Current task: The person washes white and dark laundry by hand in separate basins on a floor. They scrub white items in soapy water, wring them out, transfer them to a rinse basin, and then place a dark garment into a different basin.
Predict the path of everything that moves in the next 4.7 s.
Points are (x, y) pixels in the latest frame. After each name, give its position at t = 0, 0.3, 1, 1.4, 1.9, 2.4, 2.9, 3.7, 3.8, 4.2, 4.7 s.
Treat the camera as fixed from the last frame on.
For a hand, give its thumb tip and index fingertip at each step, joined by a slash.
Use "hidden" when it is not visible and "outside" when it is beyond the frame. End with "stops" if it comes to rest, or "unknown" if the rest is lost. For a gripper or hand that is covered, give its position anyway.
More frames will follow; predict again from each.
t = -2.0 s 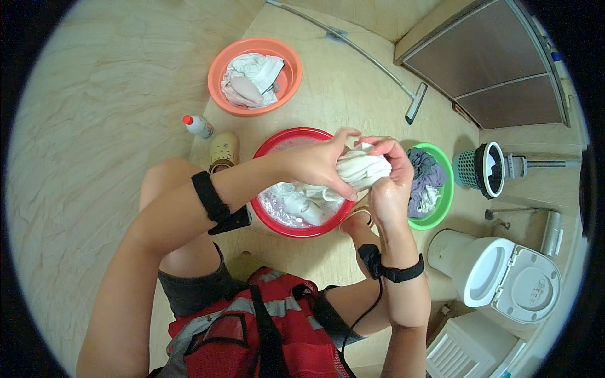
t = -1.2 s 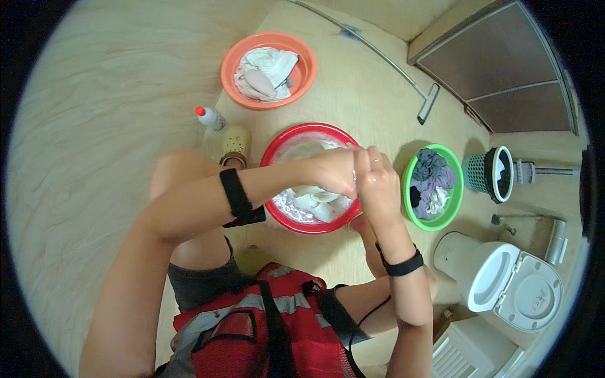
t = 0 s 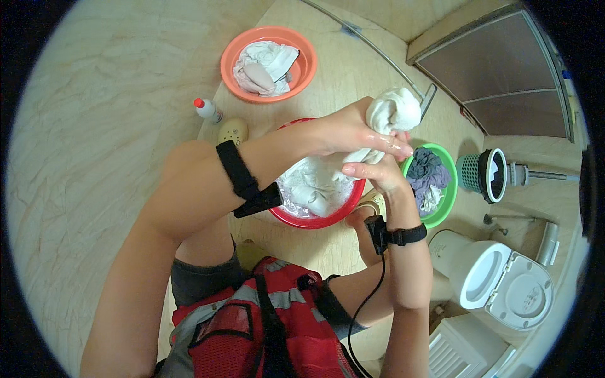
small white garment: (380, 132) (379, 126) (384, 118) (415, 131) (408, 111) (402, 106) (333, 102) (330, 118) (325, 109) (319, 94) (348, 108)
left hand: (407, 154)/(403, 140) (399, 145)/(389, 133) (394, 146)/(384, 102) (389, 179)/(397, 135) (380, 175)/(392, 121) (385, 155)/(385, 141) (333, 62)/(335, 72) (336, 101)/(348, 103) (338, 102)/(349, 106) (344, 118)/(343, 110) (359, 128)/(363, 116)
right hand: (344, 168)/(352, 129) (326, 162)/(326, 144) (356, 122)/(359, 109) (395, 111)/(391, 116) (360, 117)/(370, 120) (372, 119)/(375, 94) (345, 131)/(347, 118) (348, 147)/(356, 106) (343, 145)/(341, 114) (323, 146)/(336, 129) (337, 169)/(328, 167)

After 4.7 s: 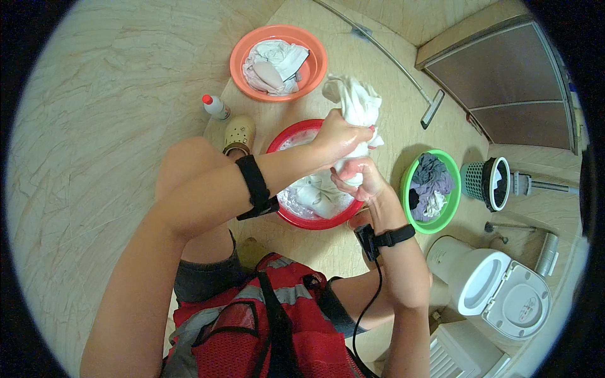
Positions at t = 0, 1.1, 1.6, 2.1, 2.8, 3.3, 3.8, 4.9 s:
small white garment: (359, 112) (363, 97) (359, 88) (258, 55) stops
white trousers: (320, 195) (320, 195) (320, 195) (320, 195) (323, 178) (313, 179) (308, 184) (338, 168)
left hand: (369, 133)/(374, 121) (380, 114)/(372, 109) (376, 108)/(367, 103) (293, 17)/(298, 29) (298, 29)/(303, 37) (298, 27)/(306, 37) (298, 26)/(307, 38) (315, 46)/(325, 55)
right hand: (346, 173)/(337, 170) (335, 149)/(341, 140) (334, 148)/(335, 139) (329, 91)/(336, 85) (308, 182)/(309, 172) (343, 191)/(345, 187) (310, 176)/(313, 154) (429, 172)/(427, 147)

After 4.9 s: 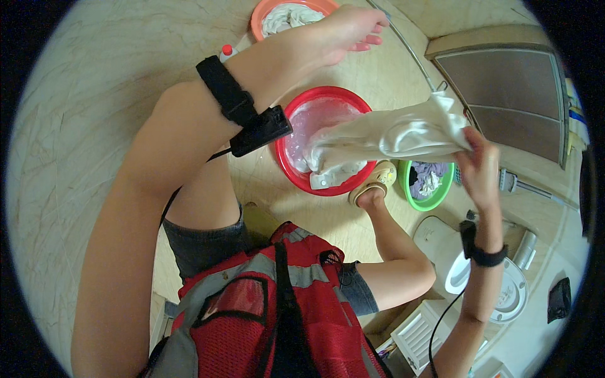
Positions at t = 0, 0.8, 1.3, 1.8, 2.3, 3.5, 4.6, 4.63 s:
white trousers: (388, 137) (457, 121) (370, 137) (334, 137) (329, 137) (338, 139) (422, 145) (421, 144)
left hand: (384, 19)/(385, 29) (389, 19)/(387, 25) (385, 20)/(384, 26) (386, 33)/(380, 39) (375, 35)/(377, 41) (383, 28)/(386, 39) (354, 137)/(354, 121) (353, 133)/(354, 119)

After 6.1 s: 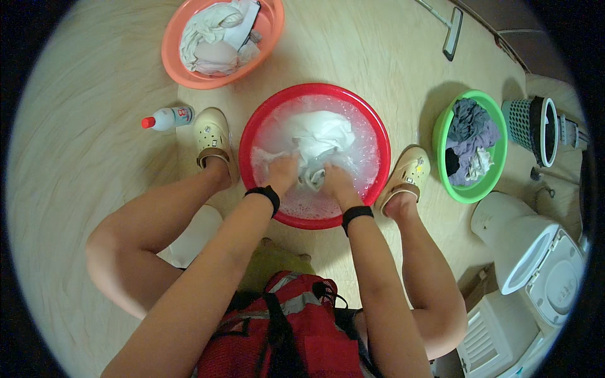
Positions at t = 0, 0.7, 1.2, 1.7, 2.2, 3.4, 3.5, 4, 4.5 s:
white trousers: (317, 142) (308, 152) (314, 192) (371, 216) (389, 225) (366, 206) (375, 179) (357, 294) (300, 209)
left hand: (294, 161)/(295, 152) (277, 161)/(264, 146) (281, 146)/(284, 158) (253, 212)/(290, 148) (238, 199)/(288, 195) (380, 251)/(372, 142) (363, 267)/(298, 35) (362, 312)/(431, 182) (346, 234)/(351, 174)
right hand: (325, 179)/(325, 163) (341, 188)/(342, 173) (376, 194)/(382, 185) (462, 235)/(474, 210) (500, 258)/(511, 222) (366, 209)/(443, 126) (403, 200)/(452, 133) (371, 328)/(415, 281) (336, 235)/(265, 222)

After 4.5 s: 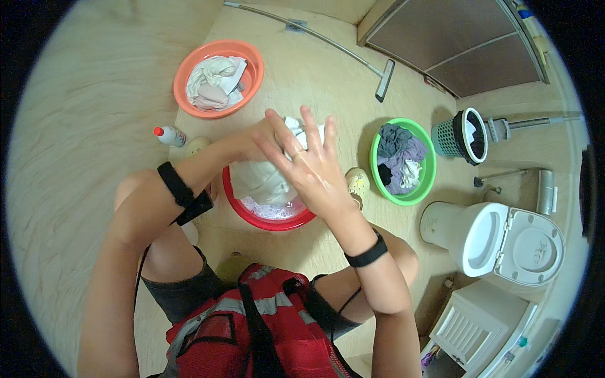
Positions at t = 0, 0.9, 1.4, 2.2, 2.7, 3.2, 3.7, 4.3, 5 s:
white trousers: (274, 165) (283, 170) (293, 154) (319, 113) (304, 81) (307, 76) (308, 76) (332, 83) (266, 72)
left hand: (301, 174)/(302, 149) (296, 170)/(303, 152) (317, 145)/(315, 126) (304, 183)/(326, 153) (311, 136)/(314, 111) (319, 119)/(307, 87) (324, 150)/(318, 89) (319, 151)/(321, 130) (293, 89)/(295, 83)
right hand: (295, 164)/(265, 138) (293, 174)/(312, 117) (266, 181)/(269, 152) (291, 141)/(297, 114) (274, 124)/(293, 87) (260, 157)/(268, 125) (280, 118)/(293, 94) (298, 100)/(307, 84) (249, 143)/(255, 109)

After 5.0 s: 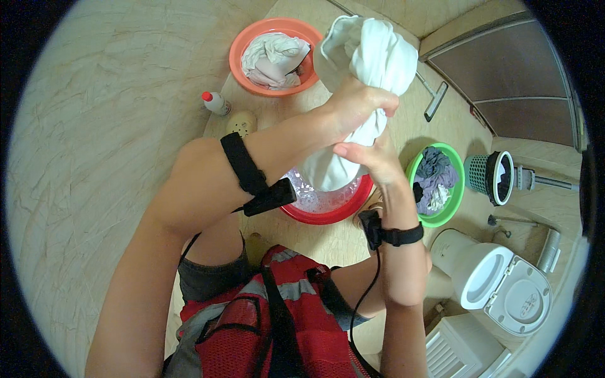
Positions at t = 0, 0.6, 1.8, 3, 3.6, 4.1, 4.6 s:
white trousers: (371, 80) (384, 84) (393, 105) (297, 93) (322, 82) (336, 87) (336, 87)
left hand: (394, 109)/(394, 101) (413, 112)/(409, 78) (394, 168)/(400, 127) (326, 63)/(327, 69) (342, 90)/(337, 87) (346, 153)/(345, 128) (354, 138)/(351, 127)
right hand: (337, 147)/(343, 110) (341, 127)/(353, 109) (393, 101)/(396, 96) (298, 102)/(290, 95) (311, 120)/(320, 123) (328, 113)/(322, 108) (317, 106)/(326, 104)

